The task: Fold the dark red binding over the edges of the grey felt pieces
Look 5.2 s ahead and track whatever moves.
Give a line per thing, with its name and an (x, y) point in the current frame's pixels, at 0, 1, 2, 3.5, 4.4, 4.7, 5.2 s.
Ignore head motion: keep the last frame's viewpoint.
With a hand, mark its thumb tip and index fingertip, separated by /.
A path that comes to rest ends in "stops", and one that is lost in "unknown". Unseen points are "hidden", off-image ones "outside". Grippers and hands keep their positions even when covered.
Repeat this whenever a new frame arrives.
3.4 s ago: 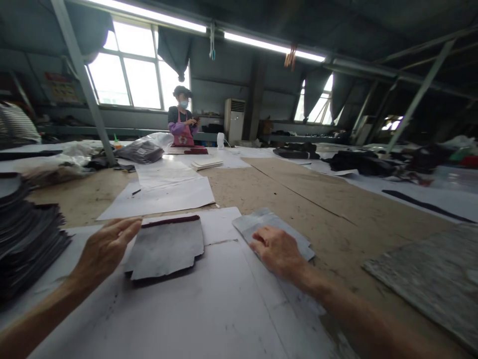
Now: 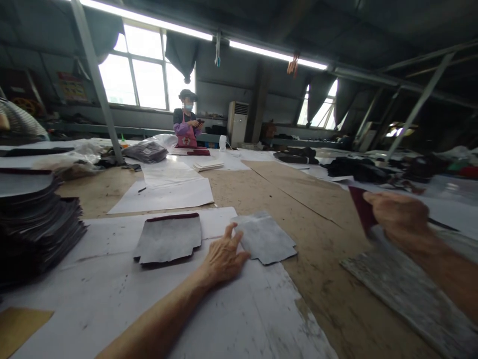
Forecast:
grey felt piece with dark red binding: (377, 219) outside (203, 354) (210, 339) (199, 351) (188, 353) (185, 358)
left hand: (247, 248)/(246, 233) (194, 301)/(205, 294) (190, 300)/(209, 300) (192, 296)/(209, 303) (192, 302)/(211, 301) (184, 300)/(209, 294) (171, 304)/(186, 309)
right hand: (366, 182)/(360, 192) (230, 297)/(221, 282) (232, 302)/(220, 298) (251, 296)/(243, 299) (229, 296)/(218, 299) (227, 303)/(217, 302) (228, 301)/(205, 294)

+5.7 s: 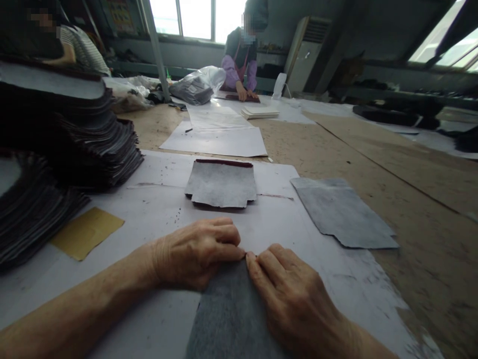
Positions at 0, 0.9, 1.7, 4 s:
grey felt piece with dark red binding: (239, 319) (240, 313) (239, 308) (233, 264)
left hand: (223, 257)/(238, 266) (214, 258)/(224, 264) (199, 280)/(213, 286) (210, 254)/(206, 264)
right hand: (261, 274)/(246, 262) (250, 265)/(235, 269) (244, 262)/(221, 245) (265, 252)/(274, 268)

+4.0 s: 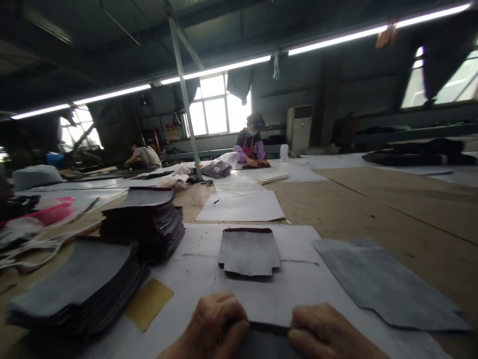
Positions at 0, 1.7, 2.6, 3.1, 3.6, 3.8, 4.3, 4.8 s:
grey felt piece with dark red binding: (267, 345) (248, 253) stops
grey felt piece with dark red binding: (379, 282) (379, 282) (379, 273) (439, 289) outside outside outside outside
left hand: (244, 325)/(242, 338) (232, 249)/(231, 241) (349, 289)/(341, 275) unknown
right hand: (294, 328)/(308, 350) (337, 274)/(340, 273) (367, 274)/(370, 281) unknown

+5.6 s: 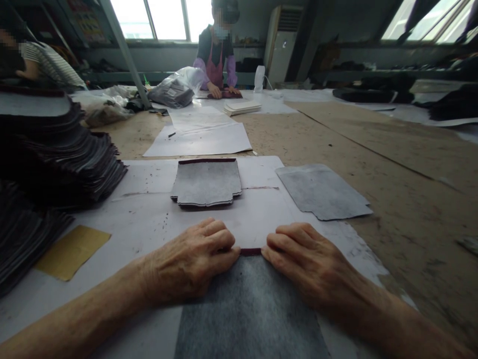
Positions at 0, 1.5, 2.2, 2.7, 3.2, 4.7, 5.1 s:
grey felt piece with dark red binding: (250, 311) (244, 311) (237, 308) (252, 310) (277, 313) (295, 299) (290, 304)
left hand: (223, 257)/(244, 258) (205, 259)/(223, 260) (191, 260)/(212, 253) (206, 242)/(221, 233) (235, 265)/(250, 260) (265, 263)/(296, 256) (270, 270)/(298, 259)
right hand: (277, 260)/(263, 258) (272, 260)/(247, 256) (274, 260)/(249, 256) (272, 259)/(248, 255) (284, 252)/(268, 244) (324, 282)/(292, 261) (319, 273)/(302, 250)

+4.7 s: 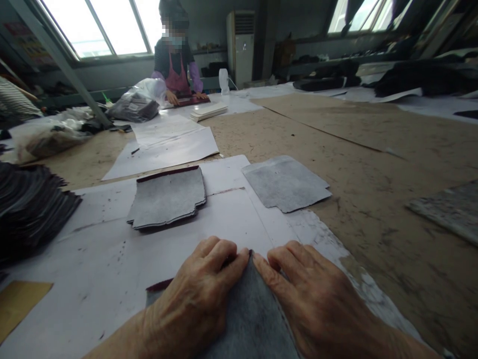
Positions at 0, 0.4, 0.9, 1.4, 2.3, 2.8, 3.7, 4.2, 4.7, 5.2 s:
grey felt piece with dark red binding: (243, 314) (238, 321) (226, 332) (214, 344) (185, 344) (177, 339) (172, 331) (175, 339) (178, 344) (180, 337)
left hand: (226, 274)/(257, 258) (232, 280)/(260, 260) (192, 280)/(220, 271) (192, 287)/(218, 274) (137, 292)/(165, 288) (138, 292)/(165, 286) (125, 331)/(142, 331) (128, 328)/(144, 326) (129, 330)/(146, 323) (147, 286)/(162, 278)
right hand: (283, 281)/(254, 264) (279, 272)/(260, 251) (277, 267)/(255, 257) (245, 280)/(225, 275) (201, 296)/(191, 286) (175, 294)/(170, 297) (178, 291)/(155, 281) (176, 292)/(153, 284) (180, 283)/(151, 287) (189, 276)/(187, 291)

